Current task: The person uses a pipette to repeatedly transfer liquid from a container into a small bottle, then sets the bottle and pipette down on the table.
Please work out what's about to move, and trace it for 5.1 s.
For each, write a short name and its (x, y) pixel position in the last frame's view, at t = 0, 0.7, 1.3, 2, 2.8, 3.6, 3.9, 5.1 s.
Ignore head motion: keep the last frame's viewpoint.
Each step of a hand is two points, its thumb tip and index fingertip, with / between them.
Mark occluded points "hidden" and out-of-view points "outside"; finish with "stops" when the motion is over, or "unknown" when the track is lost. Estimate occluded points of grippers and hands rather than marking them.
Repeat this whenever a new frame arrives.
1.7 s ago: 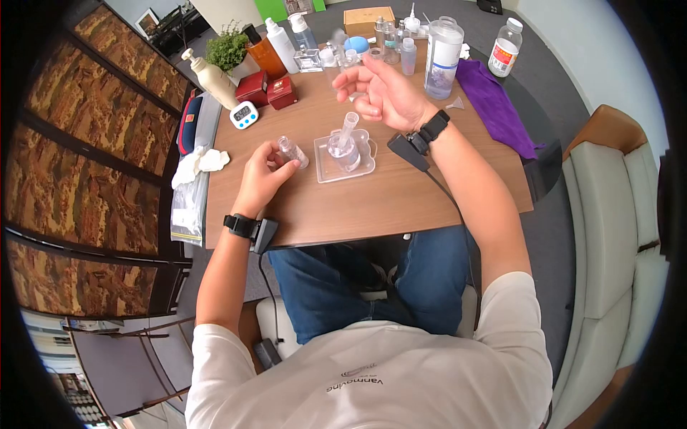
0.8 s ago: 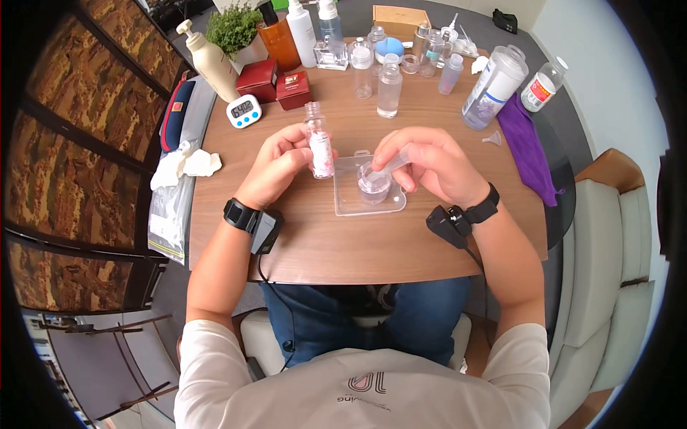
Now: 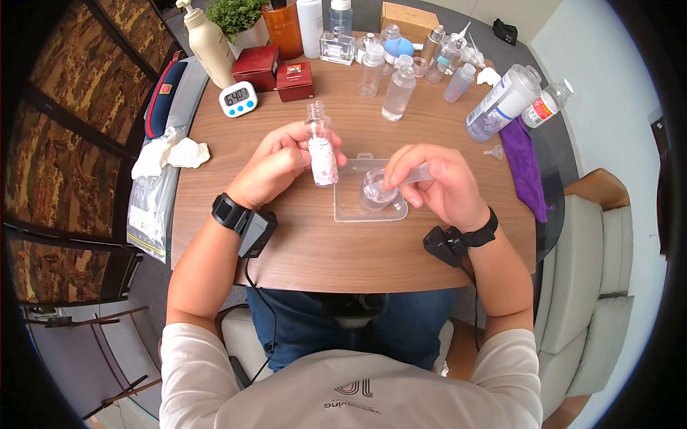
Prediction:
small clear bottle with label: (321, 146) (321, 146) (344, 164) (345, 168) (342, 165) stops
clear plastic pipette: (406, 178) (408, 177) (455, 137) (443, 136) hidden hidden (442, 134) (438, 136)
left hand: (312, 152)/(337, 139) (311, 155)/(336, 141) (328, 182)/(339, 158) (330, 181)/(341, 160) (327, 176)/(338, 160) stops
right hand: (429, 162)/(394, 181) (434, 158)/(407, 182) (523, 115)/(504, 127) (516, 109)/(474, 124) unknown

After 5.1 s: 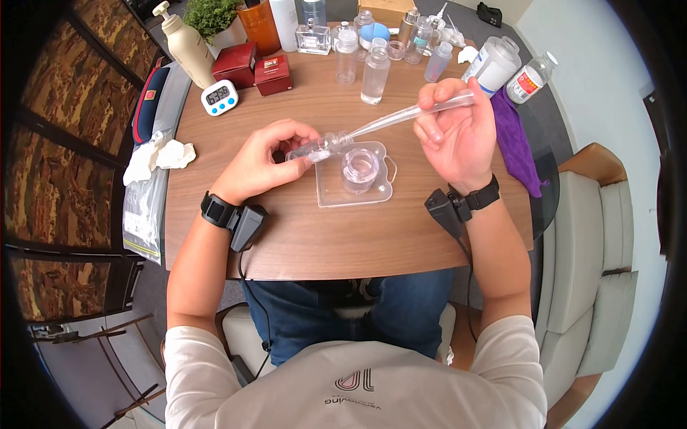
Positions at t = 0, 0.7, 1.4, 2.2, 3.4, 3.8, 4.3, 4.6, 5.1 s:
clear plastic pipette: (414, 112) (423, 121) (382, 149) (383, 156) (417, 117) (417, 117) (424, 119) (423, 138) (383, 150)
right hand: (477, 82)/(445, 98) (487, 82)/(460, 100) (429, 114)/(370, 129) (403, 130)/(373, 155) (492, 91)/(448, 104) (486, 91)/(449, 101) (493, 96)/(468, 109) (492, 103)/(456, 125) (433, 114)/(374, 148)

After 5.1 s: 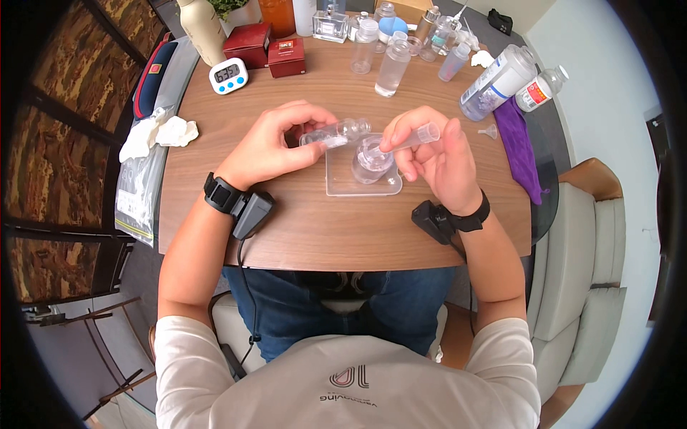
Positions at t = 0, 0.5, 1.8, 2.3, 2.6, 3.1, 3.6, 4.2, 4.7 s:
clear plastic pipette: (406, 142) (404, 142) (437, 118) (446, 116) (435, 138) (401, 141) (402, 145) (444, 116) (440, 117)
right hand: (459, 112)/(395, 139) (448, 115)/(395, 139) (511, 103)/(472, 111) (514, 105)/(489, 113) (511, 113)/(465, 132) (461, 122)/(394, 138) (434, 124)/(399, 143) (517, 104)/(489, 112) (519, 109)/(477, 110)

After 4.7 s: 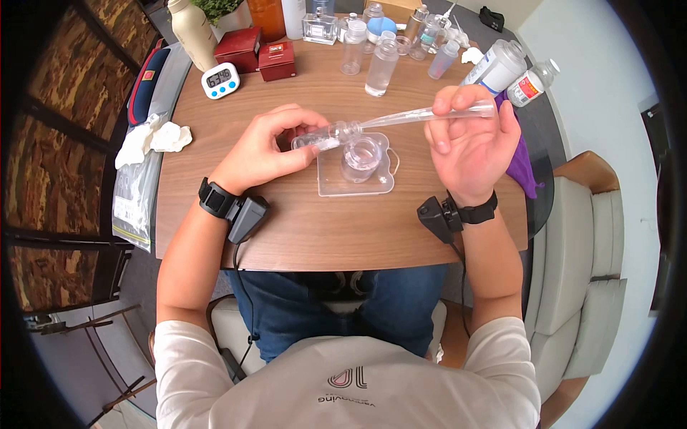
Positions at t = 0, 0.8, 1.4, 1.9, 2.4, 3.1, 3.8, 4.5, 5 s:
clear plastic pipette: (428, 114) (390, 145) (387, 143) (420, 137) (430, 114) (427, 113) (396, 133) (407, 133) (433, 111)
right hand: (507, 102)/(464, 106) (448, 120)/(393, 142) (433, 123)/(378, 140) (473, 116)/(430, 135) (507, 101)/(471, 110) (501, 100)/(468, 107) (436, 108)/(388, 127) (446, 109)/(407, 127) (506, 98)/(479, 105)

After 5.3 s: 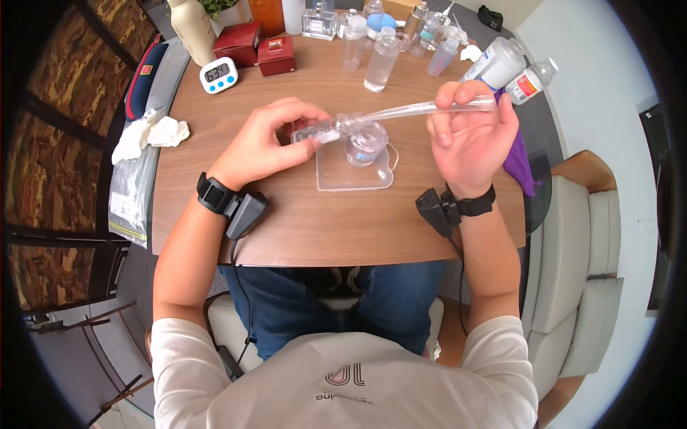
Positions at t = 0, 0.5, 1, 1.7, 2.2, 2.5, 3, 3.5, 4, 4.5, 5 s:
clear plastic pipette: (428, 107) (441, 109) (399, 124) (415, 126) (429, 105) (426, 107) (443, 119) (398, 128) (396, 129) (419, 128) (430, 106)
right hand: (505, 96)/(467, 99) (515, 101)/(487, 107) (446, 96)/(393, 117) (465, 97)/(429, 120) (501, 91)/(476, 100) (499, 93)/(464, 100) (512, 103)/(485, 116) (437, 101)/(394, 123) (436, 104)/(393, 123) (483, 97)/(450, 119) (502, 93)/(470, 98)

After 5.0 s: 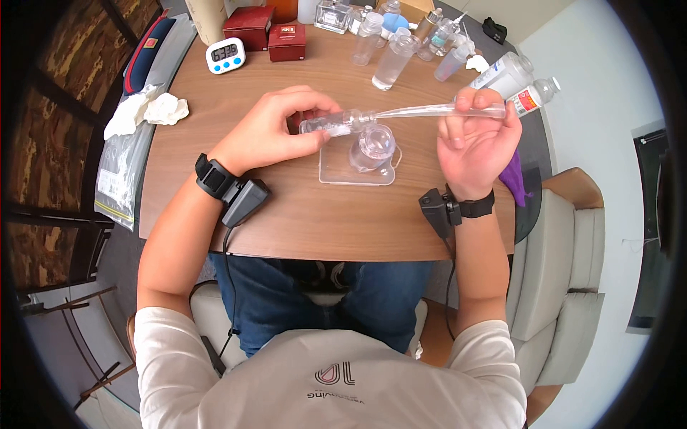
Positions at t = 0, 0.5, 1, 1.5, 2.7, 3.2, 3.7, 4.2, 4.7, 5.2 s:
small clear bottle with label: (337, 123) (338, 124) (328, 124) (332, 113) (332, 115) (334, 121) (336, 124) (335, 122) (327, 109) (323, 110)
clear plastic pipette: (442, 109) (436, 112) (433, 112) (456, 114) (409, 133) (468, 120) (446, 114) (445, 114) (453, 128) (407, 128)
left hand: (323, 137)/(335, 115) (325, 137)/(337, 114) (318, 134)/(332, 111) (316, 126)/(328, 104) (312, 128)/(324, 108) (315, 133)/(328, 114) (318, 134)/(332, 115) (316, 134)/(331, 114) (316, 127)/(320, 100) (313, 129)/(313, 103)
right hand: (511, 105)/(483, 106) (507, 105)/(472, 102) (492, 103)/(458, 101) (517, 112)/(497, 114) (439, 115)/(401, 127) (535, 117)/(512, 123) (516, 111)/(484, 109) (514, 113)/(483, 114) (521, 119)/(483, 122) (438, 110)/(400, 120)

